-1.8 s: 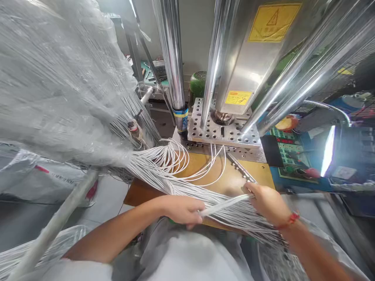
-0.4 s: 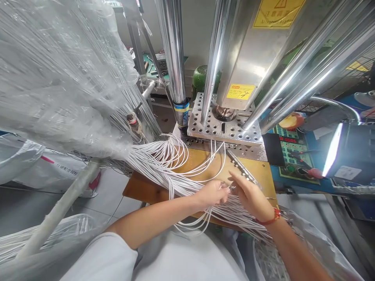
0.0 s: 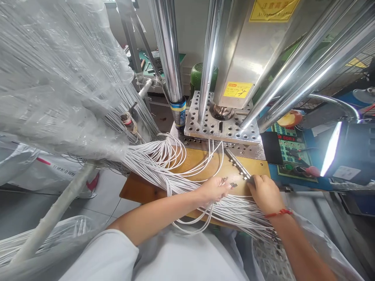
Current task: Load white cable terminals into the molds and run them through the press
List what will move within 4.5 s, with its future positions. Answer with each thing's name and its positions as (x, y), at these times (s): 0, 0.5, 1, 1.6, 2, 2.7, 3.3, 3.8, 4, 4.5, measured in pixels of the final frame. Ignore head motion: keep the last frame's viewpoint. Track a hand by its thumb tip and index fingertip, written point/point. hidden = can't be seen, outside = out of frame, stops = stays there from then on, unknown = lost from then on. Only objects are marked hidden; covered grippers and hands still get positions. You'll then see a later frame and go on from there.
slotted metal mold bar: (241, 168) (237, 172) (236, 173) (236, 174) (235, 175) stops
bunch of white cables: (207, 216) (207, 213) (208, 214) (208, 214) (209, 214) (209, 209) stops
right hand: (251, 183)/(254, 182) (242, 187)/(239, 181) (241, 187)/(238, 181) (240, 190)/(238, 183) (240, 191)/(237, 183) (242, 188)/(239, 181) (241, 189)/(239, 181) stops

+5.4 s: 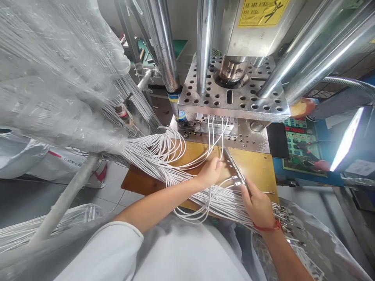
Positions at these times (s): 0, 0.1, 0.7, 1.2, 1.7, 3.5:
slotted metal mold bar: (237, 172) (237, 171) (238, 172) (242, 175) (242, 176) (237, 181)
bunch of white cables: (211, 148) (211, 148) (211, 148) (211, 148) (211, 148) (214, 126)
left hand: (222, 163)/(222, 165) (224, 166)/(225, 170) (229, 170)/(228, 171) (224, 157)/(224, 161) (228, 162)/(225, 168) (215, 140)/(215, 146)
right hand: (244, 186)/(242, 176) (244, 186)/(242, 176) (244, 187)/(242, 176) (248, 191)/(247, 180) (247, 191)/(246, 181) (240, 123)/(244, 124)

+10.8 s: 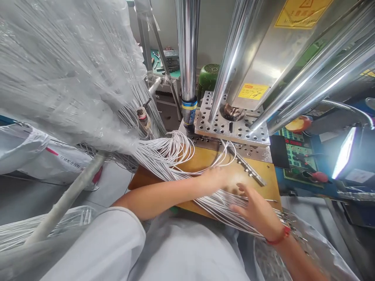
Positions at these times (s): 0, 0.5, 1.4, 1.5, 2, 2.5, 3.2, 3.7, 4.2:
bunch of white cables: hidden (225, 187) (219, 208) (201, 226) (205, 218) (215, 220) (216, 212) (220, 211) (219, 210)
left hand: (217, 176)/(222, 176) (213, 186)/(210, 188) (214, 229)/(214, 223) (227, 210)/(226, 215) (231, 188)/(231, 196) (247, 190)/(246, 199) (240, 183)/(238, 186) (244, 184)/(241, 188) (239, 177)/(237, 180)
right hand: (236, 202)/(239, 187) (243, 193)/(245, 198) (237, 187)/(236, 188) (228, 186)/(226, 186) (238, 180)/(230, 172) (247, 178)/(231, 173) (249, 185)/(248, 181) stops

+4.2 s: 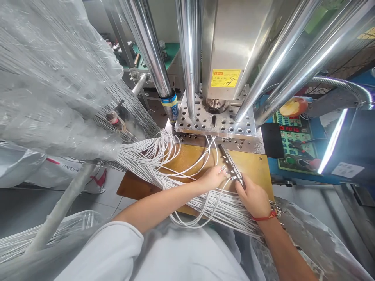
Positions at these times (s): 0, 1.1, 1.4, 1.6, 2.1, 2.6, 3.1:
slotted metal mold bar: (232, 165) (236, 169) (237, 169) (237, 170) (241, 174) (240, 175) (238, 177)
left hand: (228, 173)/(226, 176) (226, 167)/(223, 171) (227, 166)/(226, 172) (227, 166)/(225, 172) (227, 162)/(228, 167) (226, 165)/(226, 170) (227, 167)/(227, 171)
right hand: (239, 182)/(238, 178) (243, 184)/(240, 179) (242, 185)/(239, 180) (243, 186)/(240, 180) (248, 192)/(243, 186) (246, 192)/(243, 184) (243, 194)/(243, 184)

